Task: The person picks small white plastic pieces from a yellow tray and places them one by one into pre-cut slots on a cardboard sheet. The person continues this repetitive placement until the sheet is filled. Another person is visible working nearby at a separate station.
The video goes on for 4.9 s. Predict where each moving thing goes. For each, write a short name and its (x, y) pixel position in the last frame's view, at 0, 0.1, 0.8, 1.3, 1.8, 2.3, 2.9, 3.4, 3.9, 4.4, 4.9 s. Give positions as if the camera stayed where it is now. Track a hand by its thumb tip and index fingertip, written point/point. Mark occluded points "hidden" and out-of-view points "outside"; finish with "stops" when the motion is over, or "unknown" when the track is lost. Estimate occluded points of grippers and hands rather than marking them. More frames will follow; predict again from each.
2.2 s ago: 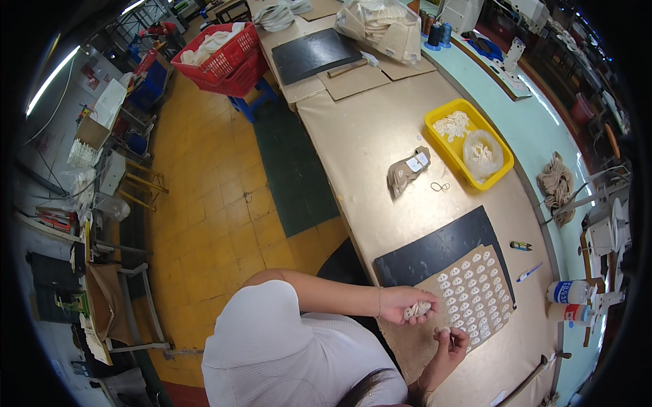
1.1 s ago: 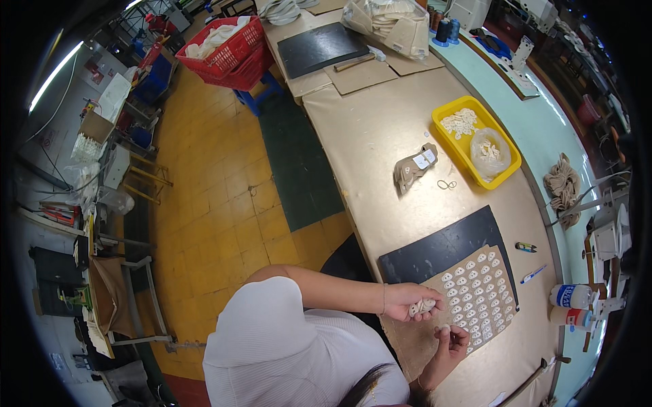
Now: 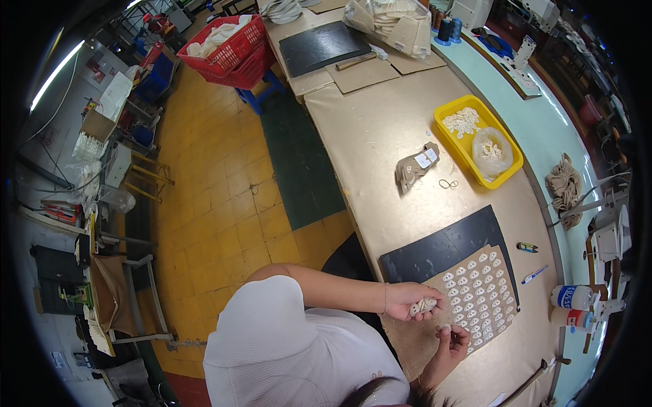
handful of white plastic pieces: (423, 306) (424, 306) (422, 307) (423, 306) (420, 304) (422, 301) (422, 297) (412, 294) (399, 273) (399, 277) (398, 289)
small white plastic piece: (446, 327) (447, 326) (446, 327) (446, 327) (446, 327) (445, 325) (445, 324) (436, 322) (432, 299) (436, 284) (439, 286)
right hand: (447, 329)/(453, 328) (447, 328)/(452, 328) (447, 328)/(452, 327) (446, 328)/(453, 326) (446, 328)/(452, 327) (446, 327)/(452, 325) (446, 325)/(452, 323) (437, 324)/(440, 320) (432, 301)/(434, 298) (440, 285)/(447, 282) (416, 294)/(425, 287)

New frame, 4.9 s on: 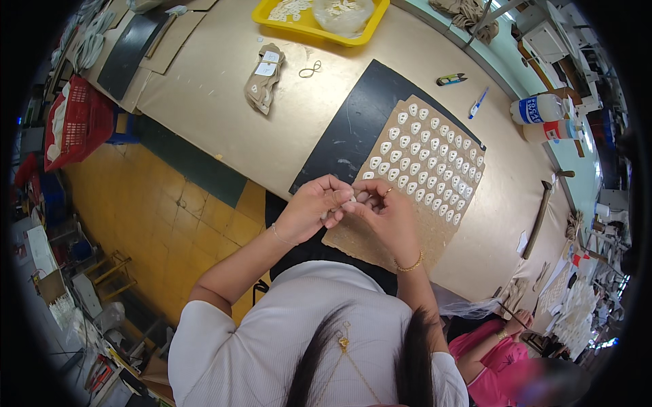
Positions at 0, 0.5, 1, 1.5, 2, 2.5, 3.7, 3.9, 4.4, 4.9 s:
handful of white plastic pieces: (329, 213) (334, 215) (331, 207) (333, 208) (334, 226) (342, 222) (366, 232) (364, 225) (361, 225) (348, 218)
small white plastic piece: (352, 199) (388, 206) (378, 187) (378, 183) (384, 190) stops
small white plastic piece: hidden hidden hidden hidden (358, 212) (387, 197) (396, 197) stops
small white plastic piece: hidden hidden hidden hidden hidden hidden (393, 219) (415, 209) (424, 211) (402, 212)
left hand: (345, 190)/(347, 193) (346, 194)/(351, 203) (336, 186)/(353, 191) (341, 188)/(355, 187) (354, 205)/(350, 213) (352, 199)/(363, 208) (384, 213)/(384, 214) (380, 204)/(379, 207) (378, 206)/(378, 207) (356, 203)/(367, 197)
right hand: (351, 205)/(357, 191) (382, 210)/(382, 200) (381, 188)/(382, 183) (382, 184)/(389, 174) (361, 219)/(362, 205) (390, 196)/(392, 192) (399, 218)/(407, 215) (414, 211)/(416, 205) (421, 210)/(421, 197) (404, 211)/(406, 206)

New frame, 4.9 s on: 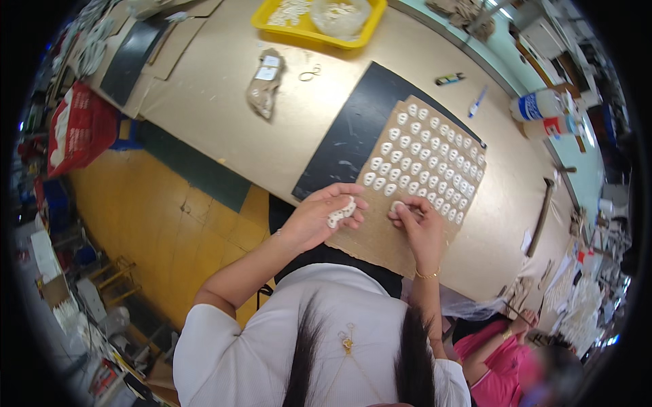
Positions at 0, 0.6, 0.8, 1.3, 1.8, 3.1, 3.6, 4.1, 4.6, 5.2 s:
handful of white plastic pieces: (341, 213) (339, 220) (346, 221) (354, 230) (359, 225) (365, 226) (368, 225) (363, 221) (370, 229) (366, 236)
small white plastic piece: hidden hidden hidden (377, 229) (407, 205) stops
small white plastic piece: hidden hidden hidden hidden hidden hidden hidden (385, 228) (423, 217) (422, 213)
left hand: (348, 196)/(360, 191) (352, 201)/(358, 201) (359, 208)/(365, 202) (372, 222)/(370, 213) (371, 210)/(379, 202) (376, 224)/(378, 204) (378, 222)/(379, 205) (383, 223)/(380, 212) (384, 227)/(385, 214) (385, 227)/(386, 218)
right hand: (399, 205)/(401, 200) (403, 197)/(411, 192) (395, 204)/(405, 190) (386, 229)/(384, 219) (411, 204)/(415, 197) (423, 215)/(423, 211) (419, 209)/(426, 203) (383, 231)/(384, 225) (425, 217)/(427, 214) (388, 241)/(393, 223)

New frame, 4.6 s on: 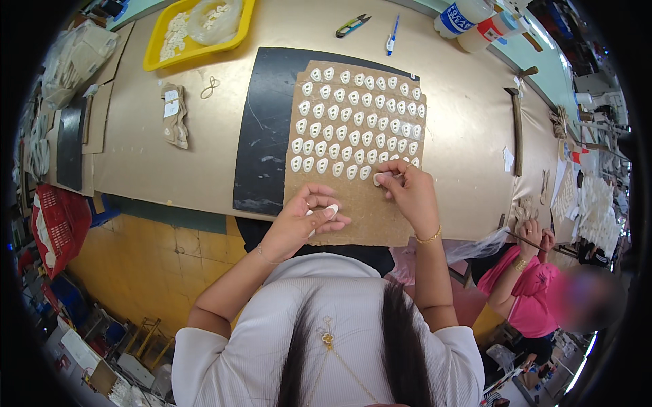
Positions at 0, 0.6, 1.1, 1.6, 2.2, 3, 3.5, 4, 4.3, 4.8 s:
small white plastic piece: (332, 210) (340, 213) (402, 182) (392, 179) stops
small white plastic piece: hidden hidden hidden (335, 207) (339, 204) (407, 184) (399, 179) stops
small white plastic piece: hidden hidden hidden hidden hidden hidden (324, 209) (312, 215) (327, 207) (397, 205)
left hand: (332, 208)/(332, 192) (333, 207)/(333, 196) (332, 214)/(336, 181) (331, 210)/(326, 185) (330, 207)/(334, 198) (318, 203)/(322, 167) (317, 192)/(307, 149) (310, 173)/(335, 159) (306, 163)/(312, 147) (220, 15)/(222, 5)
right hand: (379, 178)/(381, 174) (342, 220)/(339, 200) (402, 180)/(403, 171) (396, 175)/(395, 171) (387, 176)/(394, 161) (409, 179)/(410, 175) (401, 178)/(404, 171) (333, 218)/(330, 200) (353, 203)/(352, 192) (400, 200)/(402, 190)

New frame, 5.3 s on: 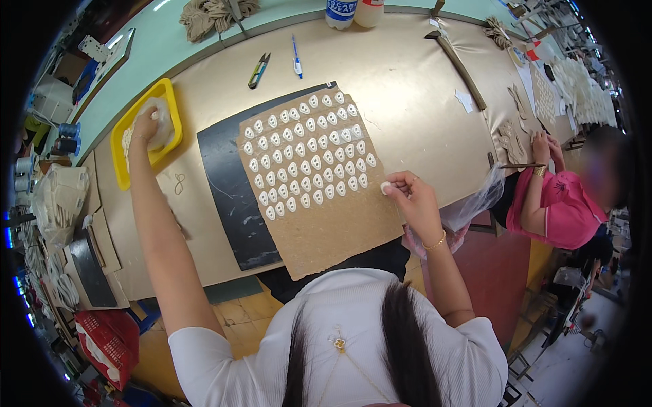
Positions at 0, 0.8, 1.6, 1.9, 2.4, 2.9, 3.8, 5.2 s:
small white plastic piece: (386, 187) (373, 178) stops
handful of white plastic pieces: hidden hidden (145, 120) (140, 113) (191, 146) (293, 219) (254, 256) (269, 255)
small white plastic piece: hidden hidden hidden hidden hidden (296, 207) (285, 228) (277, 229)
left hand: (154, 119)/(156, 107) (159, 118)/(159, 114) (146, 114)/(145, 112) (137, 107)/(140, 105) (181, 136)/(195, 135) (285, 200)/(303, 194) (241, 243)/(255, 248) (256, 238)/(269, 248)
right hand: (388, 187)/(388, 181) (377, 178)/(383, 158) (388, 178)/(391, 169) (388, 176)/(390, 168) (333, 180)/(331, 169) (297, 215)/(290, 196) (286, 228)/(289, 224) (304, 220)/(301, 212)

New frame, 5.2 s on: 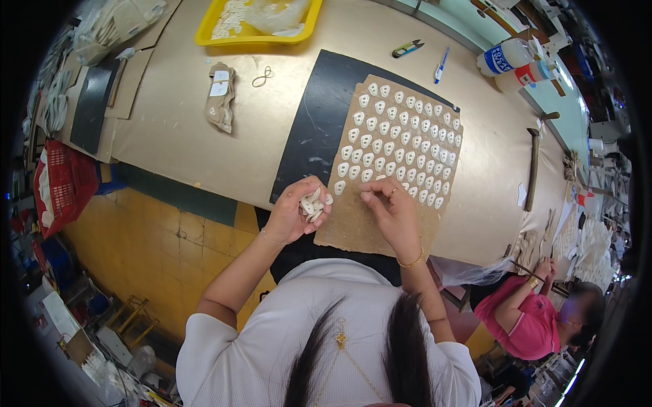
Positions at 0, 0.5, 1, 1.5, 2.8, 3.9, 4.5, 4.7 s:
handful of white plastic pieces: (313, 205) (310, 205) (320, 211) (338, 222) (326, 210) (337, 217) (329, 206) (330, 207)
small white plastic piece: hidden hidden hidden (352, 214) (369, 195) (364, 190) stops
small white plastic piece: hidden hidden hidden hidden hidden (355, 208) (381, 204) (374, 201)
left hand: (312, 181)/(318, 199) (311, 180)/(319, 194) (325, 187)/(330, 198) (346, 203)/(348, 211) (334, 196)/(339, 188) (351, 210)/(353, 182) (338, 194)/(345, 191) (340, 194)/(345, 191)
right hand: (366, 195)/(367, 187) (353, 192)/(355, 187) (346, 199)/(349, 183) (359, 218)/(361, 211) (371, 198)/(373, 188) (361, 210)/(353, 199) (382, 203)/(383, 199) (376, 200)/(377, 197)

